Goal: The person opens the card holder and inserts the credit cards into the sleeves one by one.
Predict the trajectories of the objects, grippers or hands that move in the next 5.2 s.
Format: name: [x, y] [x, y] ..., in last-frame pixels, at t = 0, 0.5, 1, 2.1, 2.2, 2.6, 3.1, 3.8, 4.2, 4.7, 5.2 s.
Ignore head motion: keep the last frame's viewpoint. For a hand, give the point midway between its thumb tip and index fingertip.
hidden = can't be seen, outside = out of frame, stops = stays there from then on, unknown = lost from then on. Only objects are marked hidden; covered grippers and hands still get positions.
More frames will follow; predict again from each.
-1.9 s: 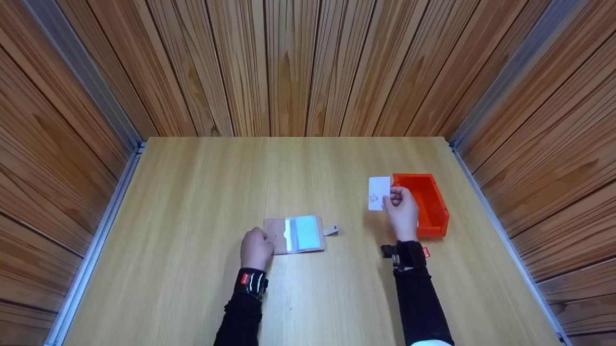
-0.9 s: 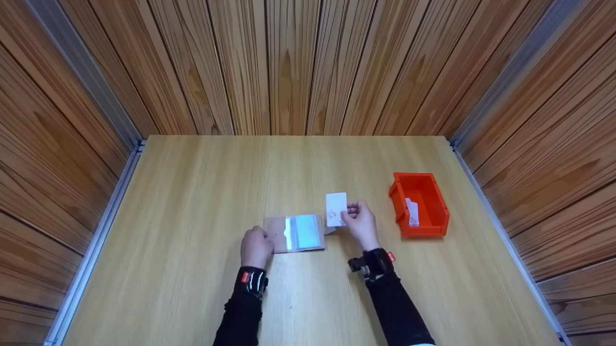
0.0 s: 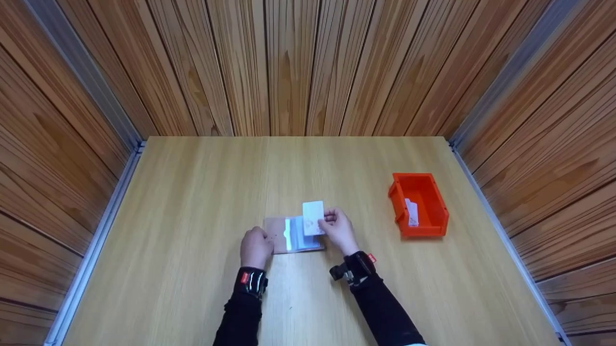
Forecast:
white credit card: [313, 218] [310, 219] [308, 220] [303, 221] [303, 222] [303, 223] [297, 221] [288, 224] [285, 227] [284, 230] [287, 232]
left hand: [272, 243] [273, 242] [277, 234] [300, 223] [300, 223] [300, 223] [294, 221] [285, 224] [283, 226] [282, 228] [285, 233]
right hand: [327, 219] [324, 220] [321, 221] [317, 224] [317, 224] [316, 223] [320, 221] [322, 230] stops

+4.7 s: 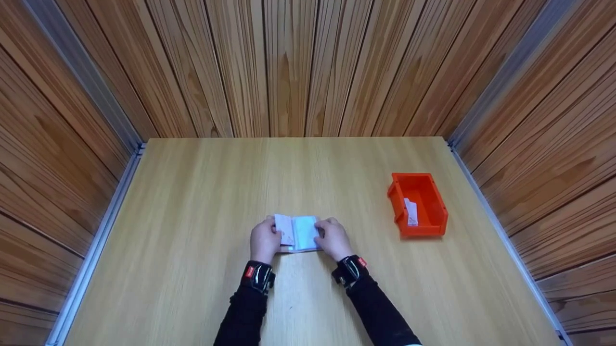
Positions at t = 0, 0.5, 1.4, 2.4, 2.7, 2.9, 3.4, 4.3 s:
white credit card: [284, 230] [287, 232] [289, 232] [295, 232] [299, 233] [301, 233] stops
left hand: [282, 228] [285, 233] [287, 232] [295, 235] [298, 237] [300, 237] [301, 239] [300, 243]

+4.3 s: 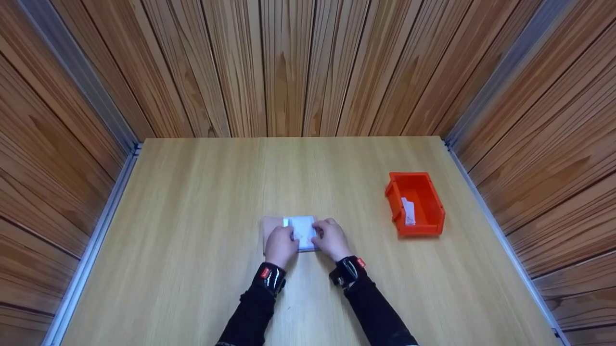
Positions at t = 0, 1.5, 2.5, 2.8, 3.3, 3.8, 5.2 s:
left hand: [298, 243] [278, 228] [276, 236] stops
right hand: [318, 233] [318, 233] [317, 232] [317, 226] [315, 221] [313, 222] [310, 234]

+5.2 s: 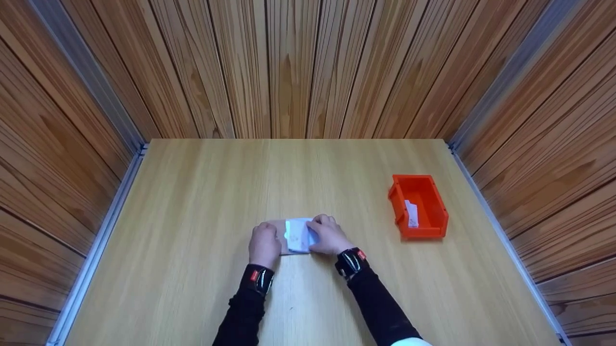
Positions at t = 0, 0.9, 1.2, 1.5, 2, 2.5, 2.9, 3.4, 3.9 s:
white credit card: [298, 235] [296, 235] [296, 234] [296, 234] [297, 232] [297, 232] [297, 231] [295, 228] [286, 230]
left hand: [279, 238] [279, 238] [281, 238] [290, 239] [305, 247] [303, 244] [303, 244] [301, 242] [292, 233]

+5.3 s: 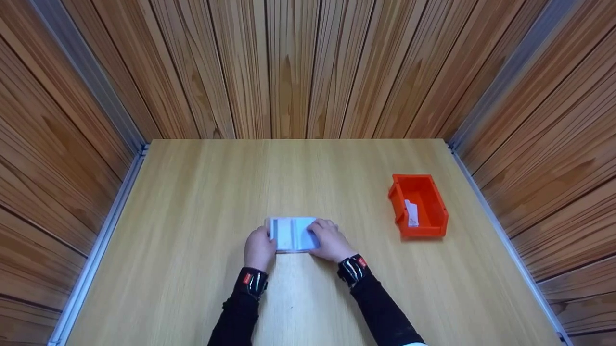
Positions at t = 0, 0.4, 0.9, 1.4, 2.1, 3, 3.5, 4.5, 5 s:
right hand: [313, 240] [313, 241] [313, 241] [322, 230] [389, 209] [419, 207] [417, 211] [418, 217] [417, 219]

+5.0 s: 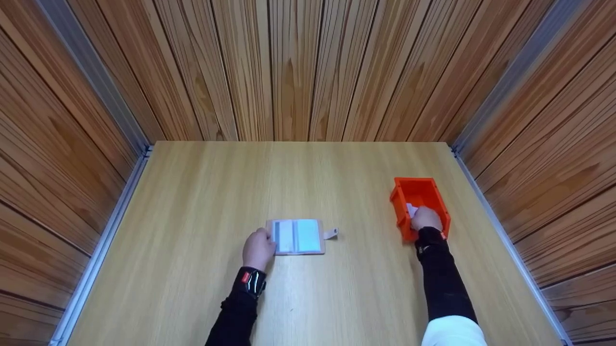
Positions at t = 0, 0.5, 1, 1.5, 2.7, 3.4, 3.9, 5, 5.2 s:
white credit card: [413, 211] [413, 211] [413, 211] [411, 206] [421, 188] [398, 184] [373, 191] [332, 210] [324, 215]
right hand: [419, 222] [420, 222] [419, 219] [419, 212] [436, 186] [413, 183] [387, 189] [346, 206] [338, 210]

